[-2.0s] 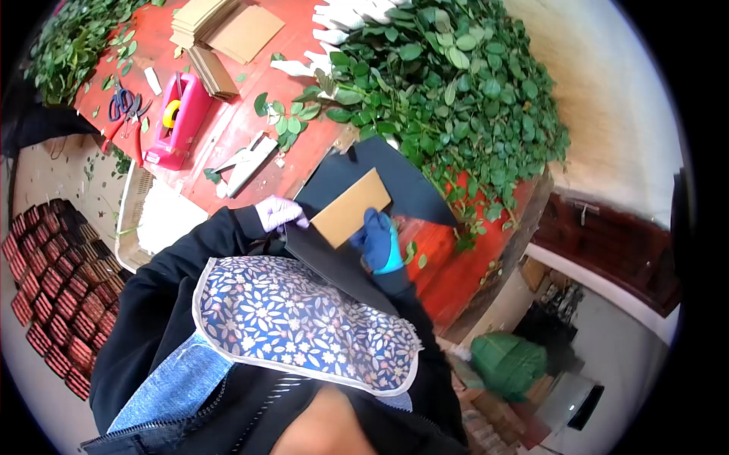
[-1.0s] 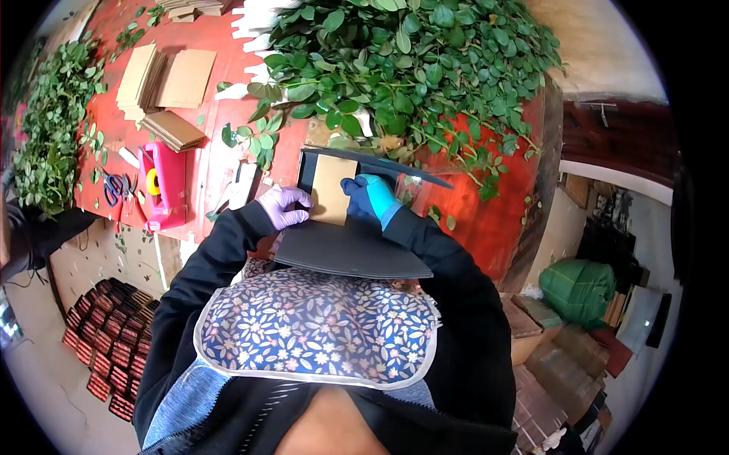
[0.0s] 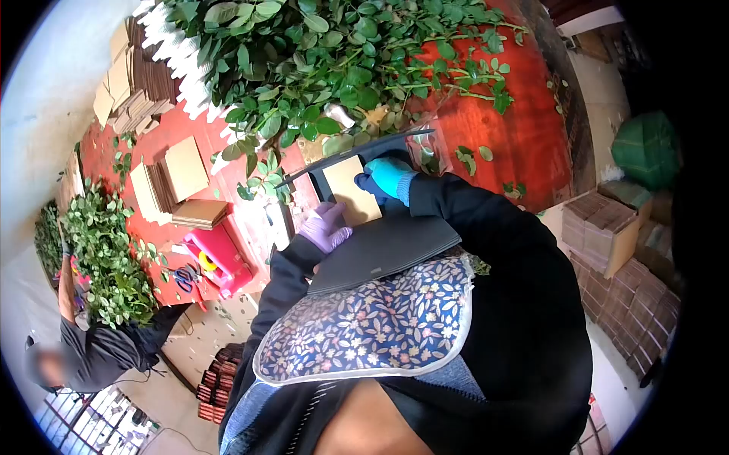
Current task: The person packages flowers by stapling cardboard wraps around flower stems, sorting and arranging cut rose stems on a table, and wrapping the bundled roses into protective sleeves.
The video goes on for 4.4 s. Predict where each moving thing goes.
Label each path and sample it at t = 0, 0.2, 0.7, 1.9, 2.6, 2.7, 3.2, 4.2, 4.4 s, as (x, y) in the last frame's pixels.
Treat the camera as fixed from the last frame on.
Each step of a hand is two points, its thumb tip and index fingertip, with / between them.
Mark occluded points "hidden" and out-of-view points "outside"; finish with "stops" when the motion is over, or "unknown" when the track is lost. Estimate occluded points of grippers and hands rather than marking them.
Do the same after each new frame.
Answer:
brown cardboard piece: (352, 190) (350, 189) (340, 190) (335, 184) stops
small bunch of leafy roses: hidden hidden hidden hidden hidden hidden hidden (171, 67) (242, 86)
left hand: (348, 231)/(342, 202) (345, 225)/(340, 200) (332, 222)/(327, 203) (319, 215)/(315, 190) (322, 213)/(319, 187) (321, 214)/(319, 190) (314, 219)/(313, 190) (311, 212)/(314, 185) (311, 210)/(313, 182)
right hand: (357, 179)/(371, 183) (356, 175)/(369, 181) (350, 200)/(334, 167) (346, 205)/(326, 174) (353, 207)/(332, 173) (357, 206)/(338, 176) (263, 98)/(243, 79) (226, 47)/(203, 35) (264, 56)/(232, 51)

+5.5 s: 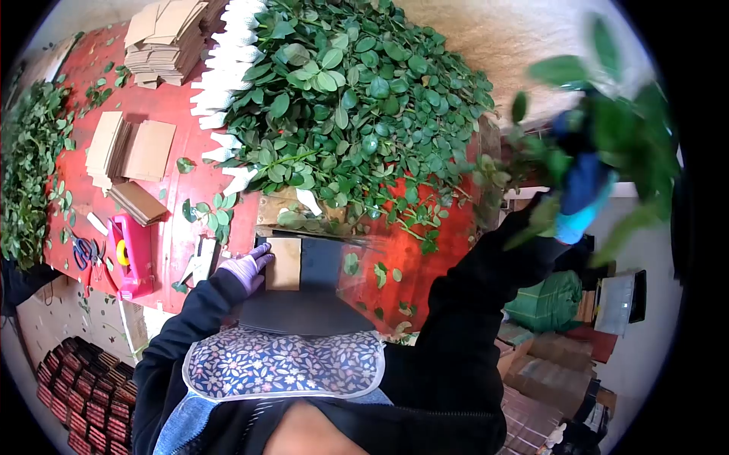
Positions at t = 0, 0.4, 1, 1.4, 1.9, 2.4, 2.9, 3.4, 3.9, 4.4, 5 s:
small bunch of leafy roses: (592, 148) (327, 153) (324, 204) (326, 203) (319, 199) (319, 199) (328, 189) (511, 131) (603, 174) (427, 188) (350, 292)
single leafy rose: hidden hidden (298, 179) (311, 181) (309, 150) (302, 155) (314, 153) (323, 185) (336, 177) (335, 171) (310, 179)
left hand: (259, 278)/(271, 255) (239, 199)/(238, 166) (244, 147)/(251, 139) (260, 191)/(268, 179) (253, 174)/(264, 167) (263, 191)/(259, 181) (251, 177)/(254, 166) (240, 182)/(253, 171) (242, 173)/(252, 136) (264, 146)/(273, 131) (211, 280)/(211, 270)
right hand: (588, 151)/(580, 122) (377, 172)/(369, 148) (358, 211)/(342, 193) (352, 206)/(339, 187) (338, 157)/(331, 148) (329, 160)/(326, 148) (384, 171)/(380, 166) (499, 163)/(499, 153) (578, 199)/(580, 183) (442, 226)/(441, 211) (378, 302)/(376, 293)

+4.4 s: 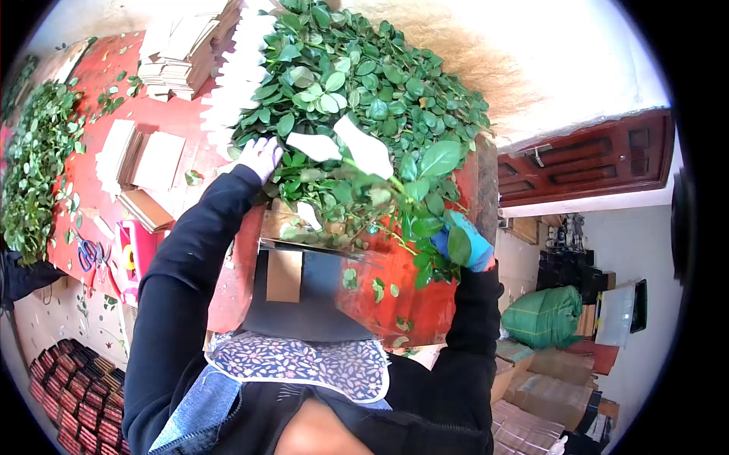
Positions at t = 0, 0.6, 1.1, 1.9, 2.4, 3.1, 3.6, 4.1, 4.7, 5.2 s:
small bunch of leafy roses: (419, 202) (352, 296) (335, 296) (335, 291) (337, 287) (358, 286) (368, 284) (395, 285) (335, 292) (344, 289)
single leafy rose: (336, 188) (312, 191) stops
left hand: (270, 162)/(278, 149) (219, 286)/(218, 277) (261, 281)/(272, 267) (278, 301)/(287, 289) (282, 300)/(287, 284) (270, 281)/(273, 268) (268, 277)/(270, 266) (277, 283)/(279, 279) (280, 284)/(281, 275) (280, 286)/(280, 280)
right hand: (434, 238)/(433, 224) (376, 309)/(374, 301) (368, 308)/(362, 293) (361, 294)/(361, 291) (360, 296)/(357, 290) (293, 277)/(293, 264) (297, 274)/(297, 259) (303, 281)/(303, 251) (320, 251)/(320, 239) (323, 121)/(323, 113)

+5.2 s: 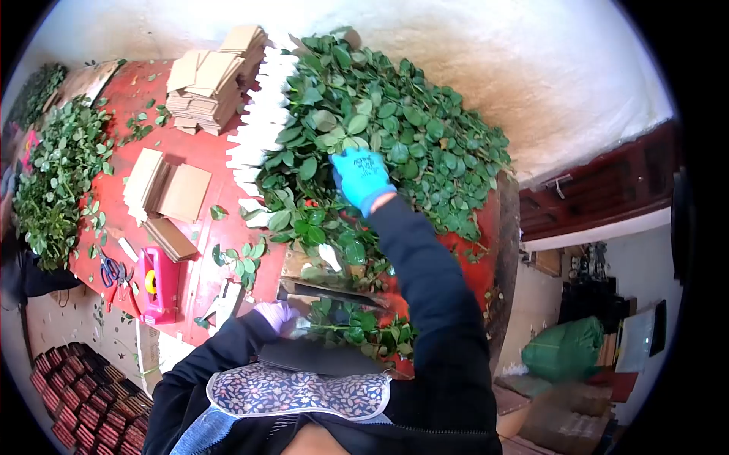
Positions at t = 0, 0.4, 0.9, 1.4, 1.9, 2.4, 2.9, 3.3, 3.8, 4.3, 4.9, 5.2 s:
small bunch of leafy roses: hidden (333, 176) (319, 202) (321, 232) (356, 212) (333, 231) (297, 372) (349, 323) (351, 321) (341, 319) (361, 318) (355, 324)
left hand: (296, 324)/(296, 319) (286, 326)/(289, 315) (230, 286)/(236, 276) (259, 258)/(257, 231) (272, 245)/(267, 218) (248, 302)/(259, 303) (274, 325)/(286, 322) (282, 326)/(296, 320) (283, 325)/(297, 318) (283, 323)/(295, 318) (293, 320)/(298, 309) (294, 322)/(300, 313)
right hand: (339, 172)/(339, 163) (328, 166)/(337, 147) (343, 202)/(336, 182) (349, 230)/(334, 213) (374, 203)/(365, 194) (367, 231)/(359, 221) (346, 369)/(338, 354) (373, 328)/(373, 319) (377, 322)/(377, 311) (361, 305)/(359, 297) (389, 281)/(391, 276) (357, 204)/(356, 194)

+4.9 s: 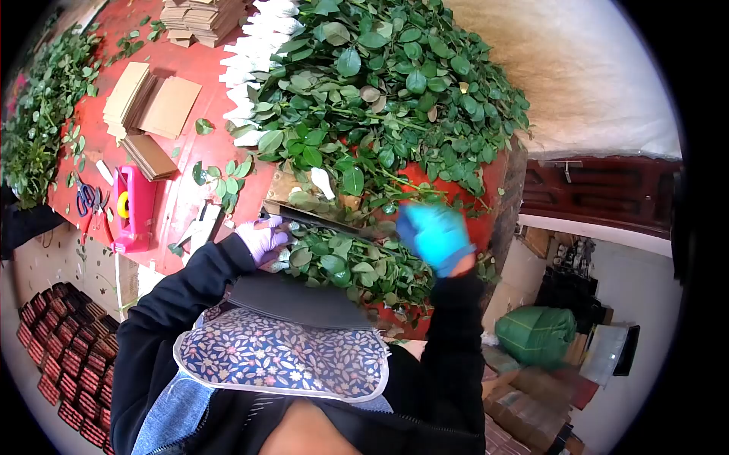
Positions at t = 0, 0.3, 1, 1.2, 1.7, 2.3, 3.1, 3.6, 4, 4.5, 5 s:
single leafy rose: hidden (359, 115) (312, 291) (355, 249) (359, 248) (369, 262) (377, 264) (375, 267) (365, 263) (372, 264) (369, 259)
bunch of white net bud sleeves: hidden hidden hidden hidden hidden hidden (302, 240) (294, 238) (276, 227) (278, 246) (270, 244)
left hand: (277, 254)/(286, 241) (279, 257)/(287, 246) (274, 266)/(286, 253) (268, 257)/(280, 241) (271, 260)/(283, 245) (279, 268)/(289, 264) (287, 261)/(296, 248) (281, 238)/(281, 241) (279, 229)/(275, 220) (274, 227)/(275, 231) (278, 225)/(274, 221)
right hand: (404, 220)/(406, 215) (373, 125)/(373, 115) (382, 308)/(373, 293) (388, 270)/(387, 257) (309, 259)/(308, 232) (317, 262)/(304, 246) (331, 254)/(330, 234) (329, 255)/(328, 236) (318, 253)/(320, 233) (327, 251)/(326, 234) unknown

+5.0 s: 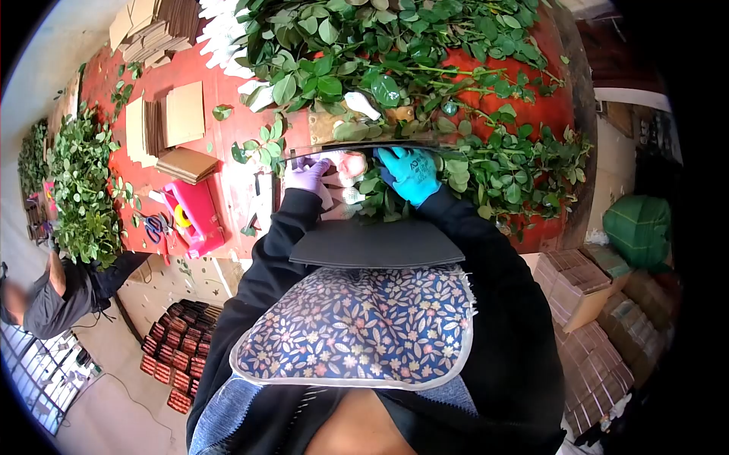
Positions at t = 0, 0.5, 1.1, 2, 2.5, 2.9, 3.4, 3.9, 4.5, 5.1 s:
bunch of white net bud sleeves: (327, 182) (322, 192) (296, 220) (333, 190) (300, 219) (320, 203) (255, 237) hidden hidden hidden
white net bud sleeve: hidden hidden (338, 211) (338, 211) (338, 211) (338, 211) (338, 211) (333, 207) (326, 202) hidden
left hand: (327, 159)/(322, 156) (318, 158)/(319, 160) (294, 188)/(292, 189) (328, 187)/(322, 187) (303, 208)/(292, 206) (319, 201)/(318, 200) (240, 252)/(235, 252) (293, 223)/(293, 214) (280, 209)/(280, 208) (252, 263)/(256, 255)

